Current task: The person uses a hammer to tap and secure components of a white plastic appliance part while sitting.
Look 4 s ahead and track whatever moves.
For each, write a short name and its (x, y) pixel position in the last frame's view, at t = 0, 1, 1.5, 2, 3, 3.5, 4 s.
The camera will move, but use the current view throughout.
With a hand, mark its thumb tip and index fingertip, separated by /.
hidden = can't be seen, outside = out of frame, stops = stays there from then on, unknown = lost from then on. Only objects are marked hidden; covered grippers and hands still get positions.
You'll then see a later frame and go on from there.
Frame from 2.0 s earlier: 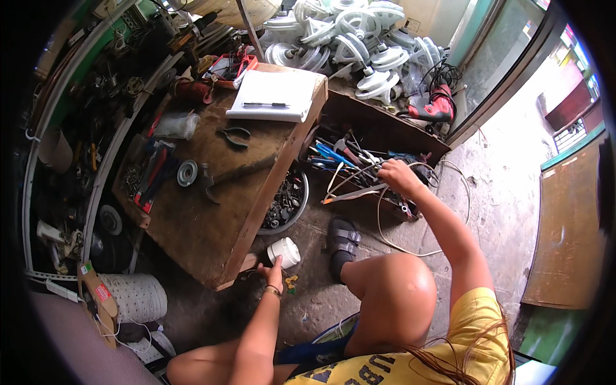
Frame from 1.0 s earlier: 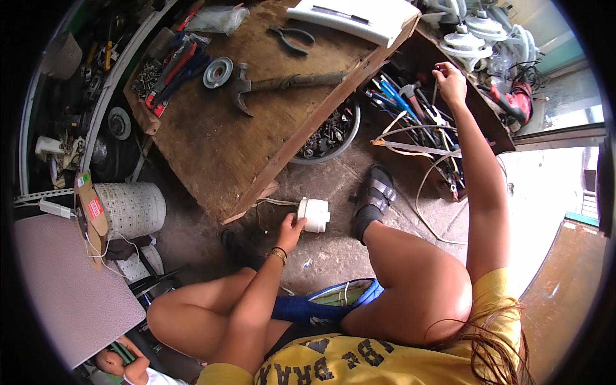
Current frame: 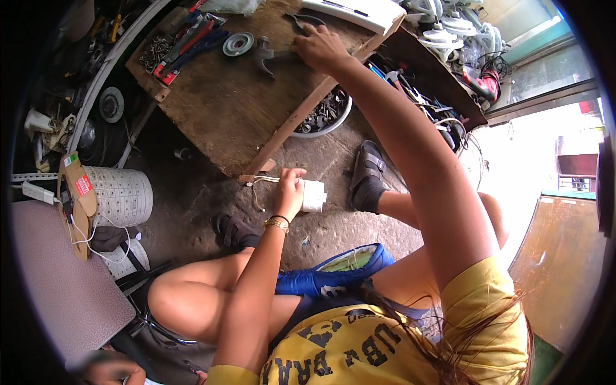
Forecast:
white plastic appliance part with wires: (311, 196) (305, 199) (309, 183) (308, 180) (306, 178) (304, 181) (308, 177)
claw hammer: (294, 52) (466, 119) (471, 124) (478, 122) (467, 120) (461, 134) (448, 153)
thin metal punch rod: hidden (280, 168) (311, 177) (321, 187) (303, 179) (288, 183) (297, 170)
left hand: (299, 184)/(302, 173) (289, 175)/(280, 180) (308, 195)/(305, 185) (314, 199)/(312, 190) (309, 185)/(299, 175) (301, 190)/(291, 187) (299, 178)/(296, 175)
right hand: (293, 53)/(294, 41) (470, 128)/(457, 113) (476, 134)/(460, 118) (480, 136)/(466, 115) (471, 132)/(456, 115) (460, 142)/(451, 127) (440, 150)/(434, 130)

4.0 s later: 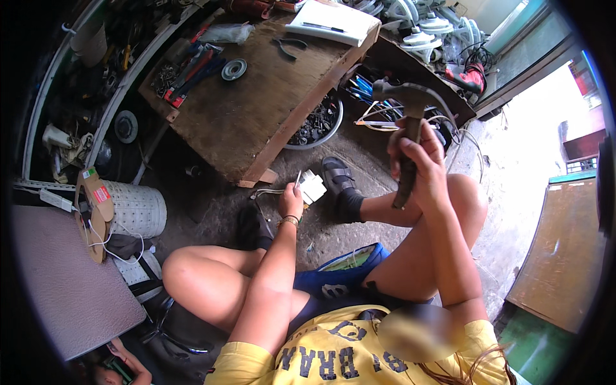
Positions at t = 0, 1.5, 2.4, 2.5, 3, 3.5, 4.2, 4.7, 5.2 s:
claw hammer: (411, 137) (343, 152) (372, 136) (370, 137) (354, 91) (354, 139) (361, 173) (368, 170) (374, 134)
thin metal punch rod: (297, 181) (322, 159) (316, 159) (317, 159) (315, 161) (322, 164) (330, 174) (327, 169) (327, 176)
left hand: (300, 188)/(298, 186) (326, 162)/(325, 153) (321, 160)/(315, 158) (322, 160)/(316, 158) (320, 163)/(315, 160) (328, 165)/(323, 162) (334, 177)/(332, 171) stops
right hand: (404, 136)/(398, 120) (330, 150)/(336, 145) (355, 128)/(357, 128) (355, 128)/(357, 129) (330, 108)/(340, 109) (343, 133)/(350, 135) (355, 167)/(363, 169) (360, 160)/(366, 158) (367, 128)/(371, 130)

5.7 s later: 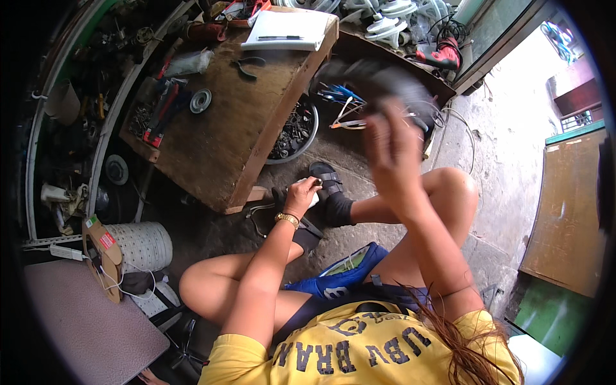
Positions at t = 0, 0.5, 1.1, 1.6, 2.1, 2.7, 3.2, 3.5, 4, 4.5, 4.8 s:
claw hammer: (385, 120) (342, 169) (363, 154) (358, 151) (351, 146) (320, 158) (344, 142) (339, 155) (343, 150) (346, 136) (346, 140)
thin metal punch rod: (316, 185) (317, 180) (354, 150) (347, 148) (331, 163) (309, 178) (308, 175) (309, 178) (317, 175) (309, 184) (316, 180)
left hand: (321, 186)/(317, 182) (324, 180)/(320, 176) (302, 212)/(290, 175) (308, 211)/(288, 185) (308, 221)/(291, 194) (311, 179)/(312, 172) (311, 178)/(310, 176) (312, 178)/(312, 176) (317, 180)/(317, 178) (311, 188)/(310, 186) (316, 188)/(316, 186)
right hand: (365, 127)/(368, 132) (322, 173)/(337, 162) (342, 151)/(349, 150) (338, 150)/(345, 146) (325, 140)/(335, 143) (306, 161)/(314, 162) (329, 130)/(334, 140) (329, 147)/(334, 153) (335, 135)/(342, 138) stops

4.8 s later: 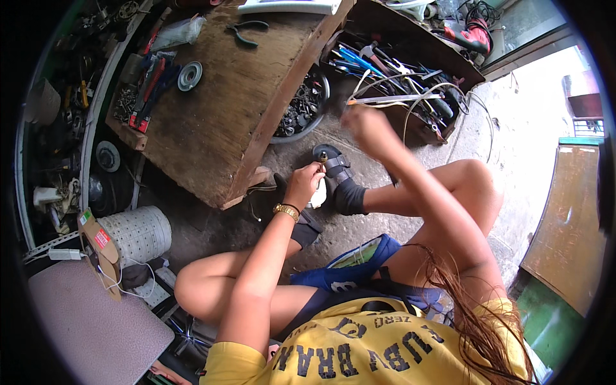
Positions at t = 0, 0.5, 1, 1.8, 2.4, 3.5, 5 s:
claw hammer: (358, 123) (353, 163) (377, 148) (365, 134) (402, 98) (374, 150) (365, 162)
thin metal punch rod: (321, 165) (321, 179) (311, 177) (317, 171) (320, 168) (324, 175) (354, 159)
left hand: (322, 173)/(321, 171) (323, 182)/(322, 180) (315, 180)/(315, 176) (319, 177)/(319, 174) (319, 175)/(320, 172) (323, 182)/(323, 178) (318, 198)/(315, 170)
right hand: (348, 113)/(352, 118) (348, 149)/(355, 151) (368, 136)/(368, 144) (356, 134)/(362, 134) (383, 102)/(385, 104) (364, 139)/(369, 142) (345, 164)/(358, 159)

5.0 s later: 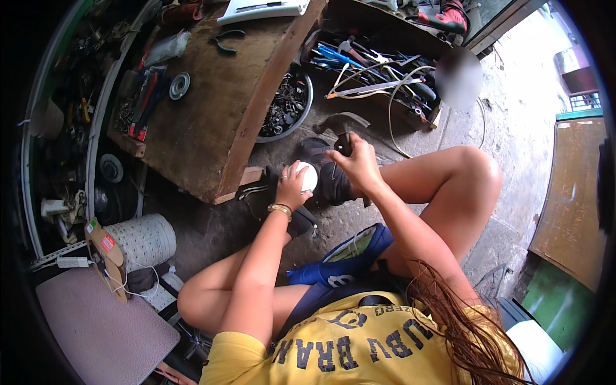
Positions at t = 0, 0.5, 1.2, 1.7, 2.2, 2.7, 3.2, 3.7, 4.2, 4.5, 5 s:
white plastic appliance part with wires: (304, 177) (290, 166) (295, 174) stops
claw hammer: (350, 150) (355, 153) (354, 155) (356, 155) (322, 160) (306, 158) (329, 167) (380, 97) (390, 104) (341, 169) (331, 170)
thin metal punch rod: (340, 148) (336, 153) (333, 155) (334, 157) (308, 164) (293, 168) (302, 168) (305, 162) (310, 166) (295, 166) (300, 169)
left hand: (312, 192)/(307, 165) (283, 180)/(278, 153) (293, 192)/(285, 163) (300, 174)/(275, 167) (297, 172)/(278, 169) (299, 174)/(300, 170) (305, 175)/(306, 172) (306, 172)/(306, 171) (310, 172)/(310, 170) (300, 174)/(300, 171) (300, 174)/(300, 172)
right hand: (331, 153)/(344, 148) (337, 157)/(347, 151) (338, 160)/(346, 154) (339, 161)/(347, 155) (304, 166)/(317, 160) (288, 165)/(303, 158) (313, 162)/(324, 165) (361, 105)/(356, 112) (373, 104)/(370, 112) (336, 161)/(344, 164) (326, 160)/(332, 157)

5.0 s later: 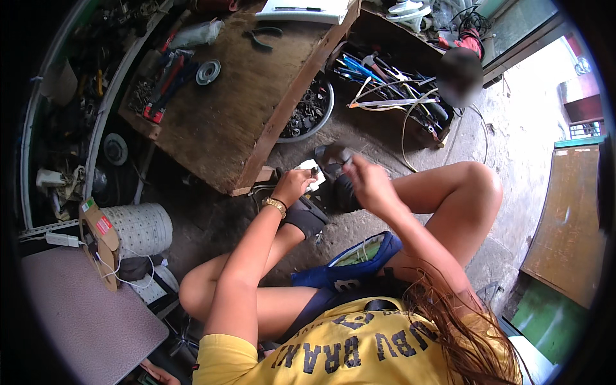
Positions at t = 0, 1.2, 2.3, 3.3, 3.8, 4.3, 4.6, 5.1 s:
white plastic appliance part with wires: (310, 175) (310, 175) (310, 175) (310, 175) (310, 175) (310, 175) (296, 176) (305, 189)
claw hammer: (352, 173) (354, 178) (377, 140) (349, 182) (357, 156) (345, 166) (353, 176) (356, 187)
thin metal punch rod: (313, 173) (315, 175) (303, 178) (303, 180) (301, 183) (320, 174) (334, 190) (356, 230)
left hand: (312, 178)/(312, 176) (315, 181)/(314, 180) (306, 185)/(305, 183) (305, 189)/(301, 186) (304, 187)/(298, 185) (315, 170)/(318, 166) (299, 191)/(288, 163) (308, 182)/(291, 181)
right hand: (349, 164)/(354, 162) (353, 165)/(355, 164) (359, 141)/(358, 145) (345, 173)/(349, 172) (344, 154)/(355, 154) (332, 171)/(335, 157) (345, 171)/(348, 160) (351, 177)/(360, 159)

